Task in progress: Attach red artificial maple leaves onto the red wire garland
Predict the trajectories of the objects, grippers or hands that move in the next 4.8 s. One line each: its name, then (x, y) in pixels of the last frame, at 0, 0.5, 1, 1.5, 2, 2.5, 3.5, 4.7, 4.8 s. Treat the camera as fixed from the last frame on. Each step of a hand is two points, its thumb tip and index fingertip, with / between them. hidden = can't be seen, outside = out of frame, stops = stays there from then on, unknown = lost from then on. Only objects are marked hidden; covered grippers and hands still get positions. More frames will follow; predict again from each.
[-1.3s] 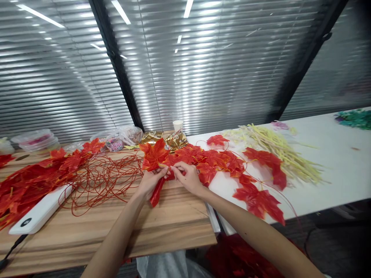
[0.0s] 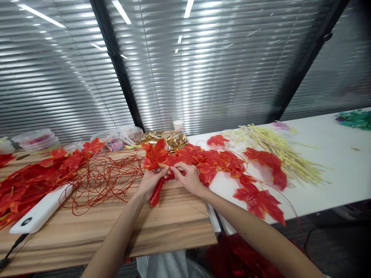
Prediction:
red artificial maple leaf: (155, 154) (156, 155) (156, 155) (157, 155) (157, 155) (158, 155) (161, 155) stops

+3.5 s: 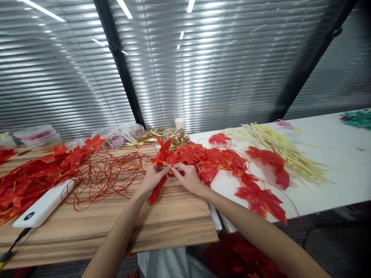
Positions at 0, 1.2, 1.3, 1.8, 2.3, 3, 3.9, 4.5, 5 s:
red artificial maple leaf: (163, 152) (165, 154) (165, 154) (167, 155) (168, 155) (170, 156) (172, 158) (169, 156) (167, 155)
left hand: (173, 167)/(174, 163) (174, 167)/(175, 167) (174, 167)/(175, 168) (175, 168)/(176, 170) (174, 168)/(176, 170) (174, 169)/(173, 175) (171, 169)/(174, 175) (174, 167)/(171, 173) (175, 166)/(172, 170)

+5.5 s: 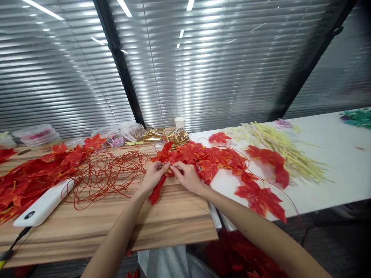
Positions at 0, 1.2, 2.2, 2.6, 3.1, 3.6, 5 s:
red artificial maple leaf: (165, 154) (168, 155) (172, 157) (173, 158) stops
left hand: (172, 163)/(170, 169) (176, 167)/(171, 175) (171, 169)/(172, 176) (170, 170)/(171, 176) (169, 171)/(170, 177) stops
right hand: (173, 169)/(170, 169) (172, 170)/(169, 170) (171, 171)/(172, 176) stops

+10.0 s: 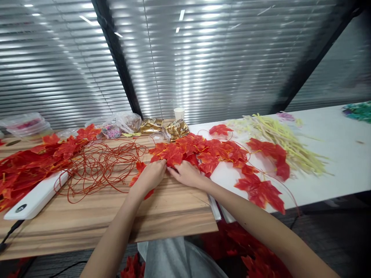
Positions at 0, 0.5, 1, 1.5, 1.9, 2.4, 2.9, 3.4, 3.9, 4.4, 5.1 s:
red artificial maple leaf: (173, 154) (173, 154) (173, 155) (173, 154) (172, 153) (174, 149) stops
red artificial maple leaf: (148, 193) (149, 194) (149, 194) (149, 193) (149, 192) (151, 190) (151, 190) (151, 191) (152, 189) stops
right hand: (169, 169)/(171, 170) (170, 169)/(173, 172) (169, 170)/(172, 172) (170, 169)/(172, 171) (169, 170)/(173, 170) (171, 165)/(168, 167) (171, 162)/(167, 166) (172, 159)/(171, 167) (174, 159)/(172, 163) stops

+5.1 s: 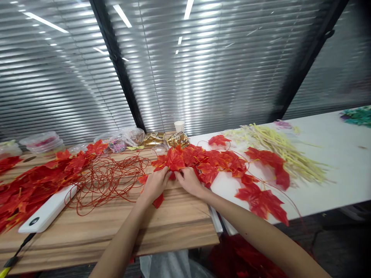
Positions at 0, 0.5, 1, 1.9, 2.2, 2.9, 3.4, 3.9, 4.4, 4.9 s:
red artificial maple leaf: (175, 159) (175, 161) (175, 161) (171, 163) (172, 163) (174, 163) (174, 164) (173, 164) (174, 161) (167, 161)

